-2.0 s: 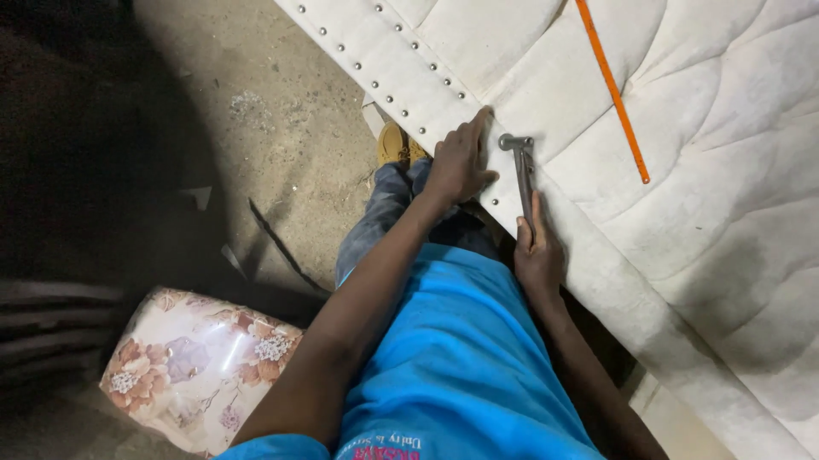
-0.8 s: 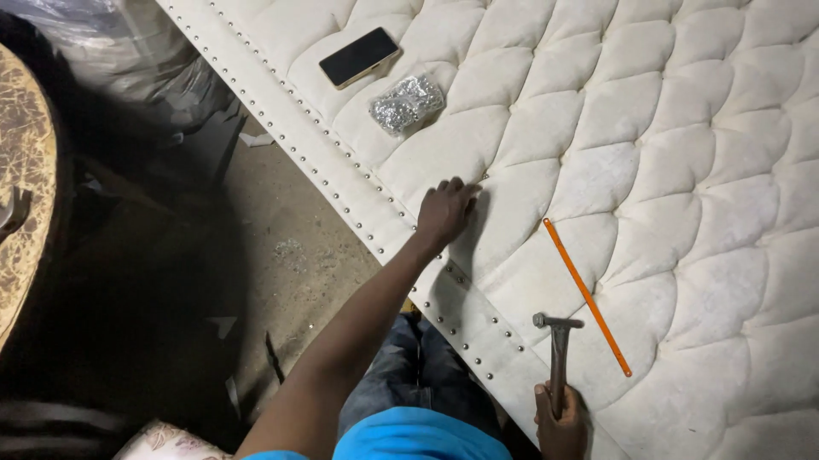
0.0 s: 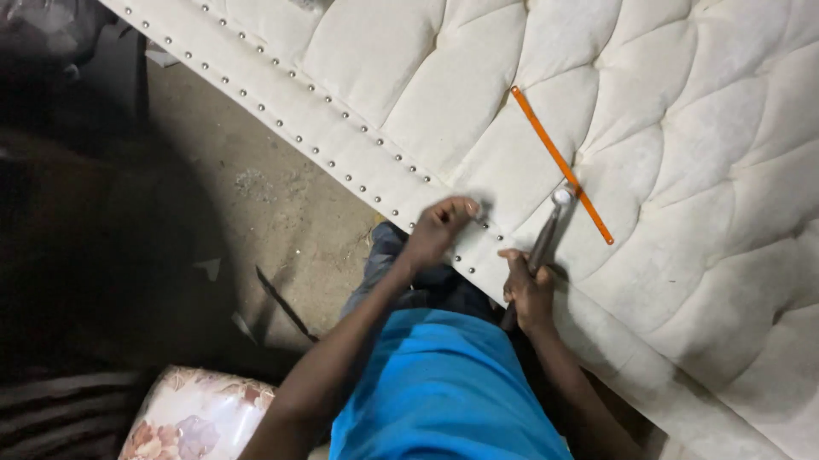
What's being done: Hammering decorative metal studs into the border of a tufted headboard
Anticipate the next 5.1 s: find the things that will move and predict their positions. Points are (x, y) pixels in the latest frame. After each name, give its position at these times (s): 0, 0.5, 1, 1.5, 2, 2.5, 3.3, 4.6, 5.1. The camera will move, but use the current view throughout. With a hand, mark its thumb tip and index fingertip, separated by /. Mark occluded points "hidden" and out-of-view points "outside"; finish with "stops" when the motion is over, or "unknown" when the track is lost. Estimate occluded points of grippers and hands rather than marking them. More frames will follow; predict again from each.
metal hammer: (539, 252) (518, 226) (504, 178) (502, 176) (498, 180) (508, 235) (509, 228) (547, 245) (532, 256)
silver dome stud: (477, 211) hidden hidden hidden (456, 202) (458, 205) (449, 198) stops
left hand: (476, 207)/(470, 219) (470, 250)/(466, 233) (447, 211)/(440, 194) (451, 210)/(448, 196) (455, 211)/(455, 203) (455, 211)/(455, 205) (457, 225)/(444, 190) (474, 252)/(468, 248) outside
right hand: (512, 250)/(499, 259) (476, 247)/(474, 246) (463, 202)/(464, 204) (458, 205)/(460, 207) (464, 209)/(467, 222) (486, 278)/(500, 248) (491, 280)/(502, 249) (523, 279)/(527, 262) unknown

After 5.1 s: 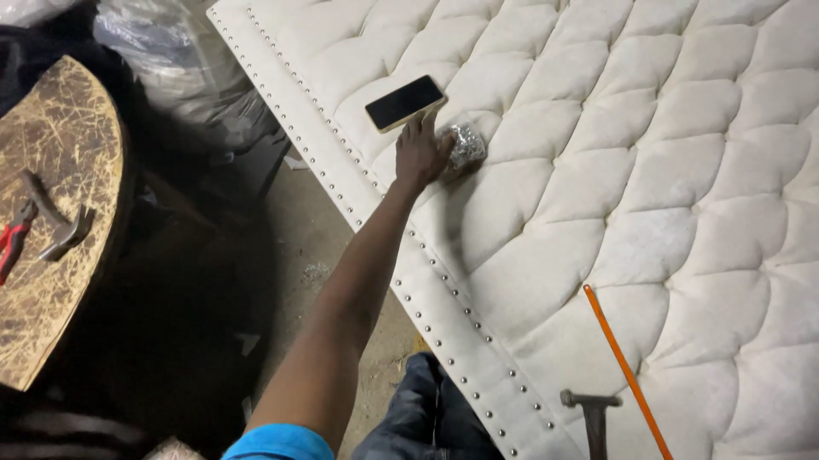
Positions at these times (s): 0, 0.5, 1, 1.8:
metal hammer: (573, 453) outside stops
clear plastic bag of studs: (462, 146) (451, 178) (511, 261) (548, 394)
left hand: (456, 135)/(434, 114) (460, 147)/(437, 165) (528, 254)/(506, 259) outside/(595, 422)

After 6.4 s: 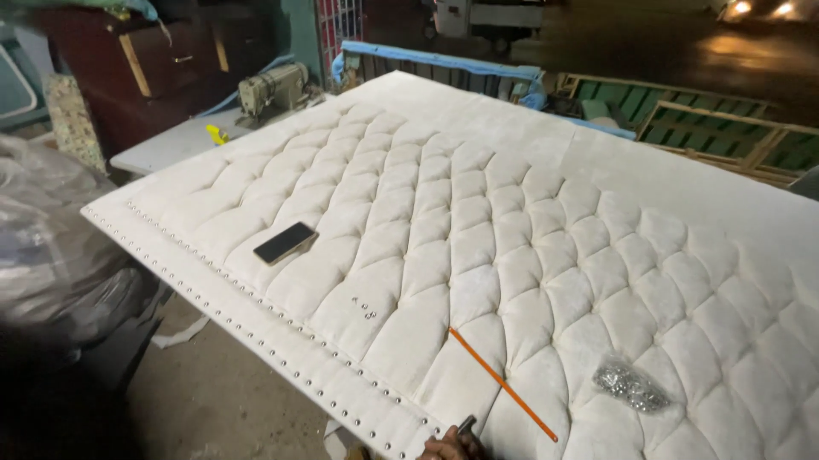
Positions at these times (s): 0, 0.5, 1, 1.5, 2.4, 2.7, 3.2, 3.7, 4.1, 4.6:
metal hammer: (465, 427) (465, 427) (465, 427) (465, 427) (463, 427) (448, 399) (424, 412) (414, 414) (416, 410) (426, 410)
silver dome stud: hidden hidden hidden (440, 459) (416, 404) stops
left hand: (452, 411)/(454, 412) outside/(446, 456) outside outside/(440, 455) (416, 408)/(415, 405) stops

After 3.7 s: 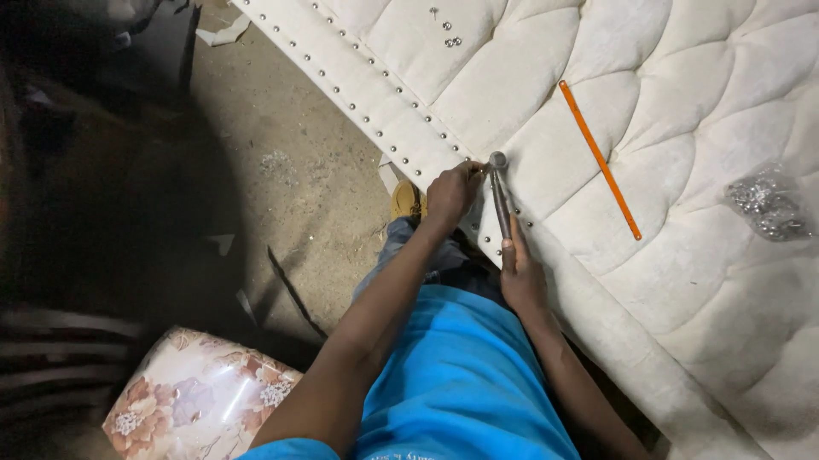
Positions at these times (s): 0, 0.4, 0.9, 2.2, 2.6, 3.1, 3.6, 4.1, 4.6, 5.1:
metal hammer: (503, 215) (508, 211) (522, 213) (518, 216) (512, 222) (599, 237) (710, 293) (644, 299) (640, 296) (602, 280)
silver dome stud: hidden hidden hidden hidden hidden hidden hidden hidden (565, 296) (545, 284)
left hand: (482, 176)/(484, 171) (482, 177)/(481, 171) (480, 178)/(480, 168) (464, 207)/(461, 203) (461, 205)/(460, 202) (448, 219)/(456, 215) (483, 241)/(496, 239) (576, 288)/(568, 289) (520, 269)/(511, 278) (528, 276)/(505, 288)
right hand: (508, 239)/(515, 214) (516, 237)/(520, 215) (524, 238)/(530, 219) (513, 247)/(524, 219) (511, 240)/(524, 212) (573, 263)/(573, 251) (627, 289)/(622, 301) (558, 301)/(552, 303) (573, 298)/(565, 290) (550, 277)/(541, 285)

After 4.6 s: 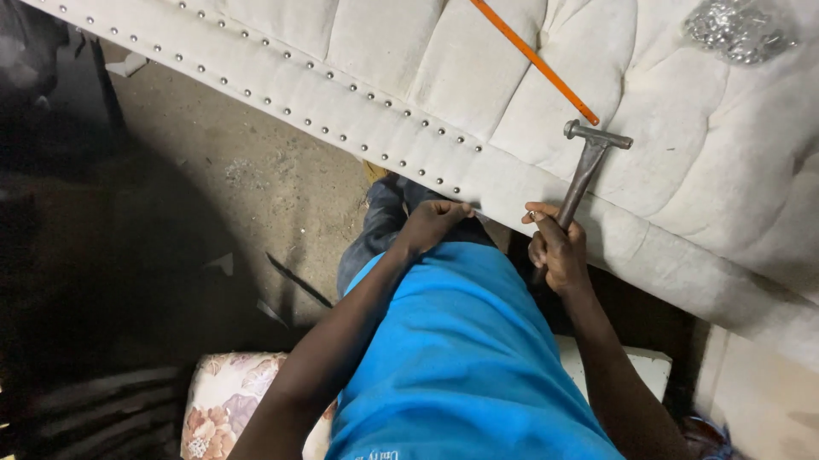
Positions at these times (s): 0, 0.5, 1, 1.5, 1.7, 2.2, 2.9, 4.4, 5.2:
metal hammer: (569, 202) (541, 193) (518, 185) (516, 184) (517, 183) (515, 185) (532, 201) (530, 245) (506, 209)
silver dome stud: (531, 215) (511, 208) (492, 204) stops
left hand: (476, 203)/(474, 214) (490, 206)/(475, 224) (490, 209)/(483, 225) (486, 208)/(482, 226) (485, 207)/(480, 227) (487, 204)/(478, 224) (489, 203)/(470, 216) (480, 209)/(474, 225) (495, 208)/(503, 202)
right hand: (538, 214)/(531, 208) (510, 200)/(508, 210) (490, 195)/(490, 205) (489, 195)/(490, 207) (490, 195)/(491, 207) (490, 197)/(490, 208) (532, 218)/(520, 209) (530, 264)/(540, 238) (483, 225)/(487, 222)

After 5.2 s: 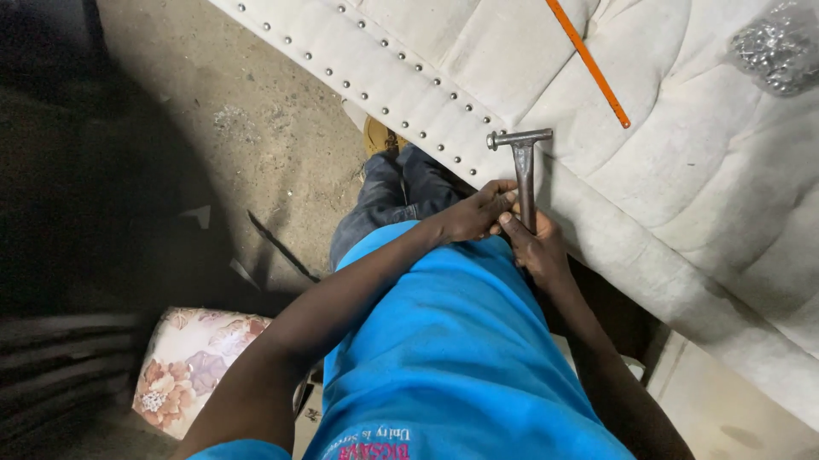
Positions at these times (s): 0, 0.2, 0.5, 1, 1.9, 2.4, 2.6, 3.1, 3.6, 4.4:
metal hammer: (526, 199) (536, 197) (540, 192) (549, 188) (515, 167) (515, 165) (516, 167) (539, 224) (526, 231) (534, 240)
silver dome stud: hidden hidden (502, 212) (515, 199) (490, 184) stops
left hand: (512, 197)/(517, 193) (516, 191)/(524, 198) (508, 195)/(516, 207) (489, 198)/(503, 199) (483, 185)/(483, 178) (487, 185)/(487, 178) (487, 186)/(487, 180) (487, 188)/(485, 182) (483, 192)/(477, 178) (473, 192)/(468, 182)
right hand: (501, 212)/(501, 209) (510, 211)/(509, 212) (511, 203)/(508, 209) (524, 190)/(522, 194) (494, 171)/(493, 186) (484, 170)/(496, 184) (500, 178)/(502, 186) (537, 240)/(537, 214) (532, 245)/(533, 225) (535, 254)/(537, 231)

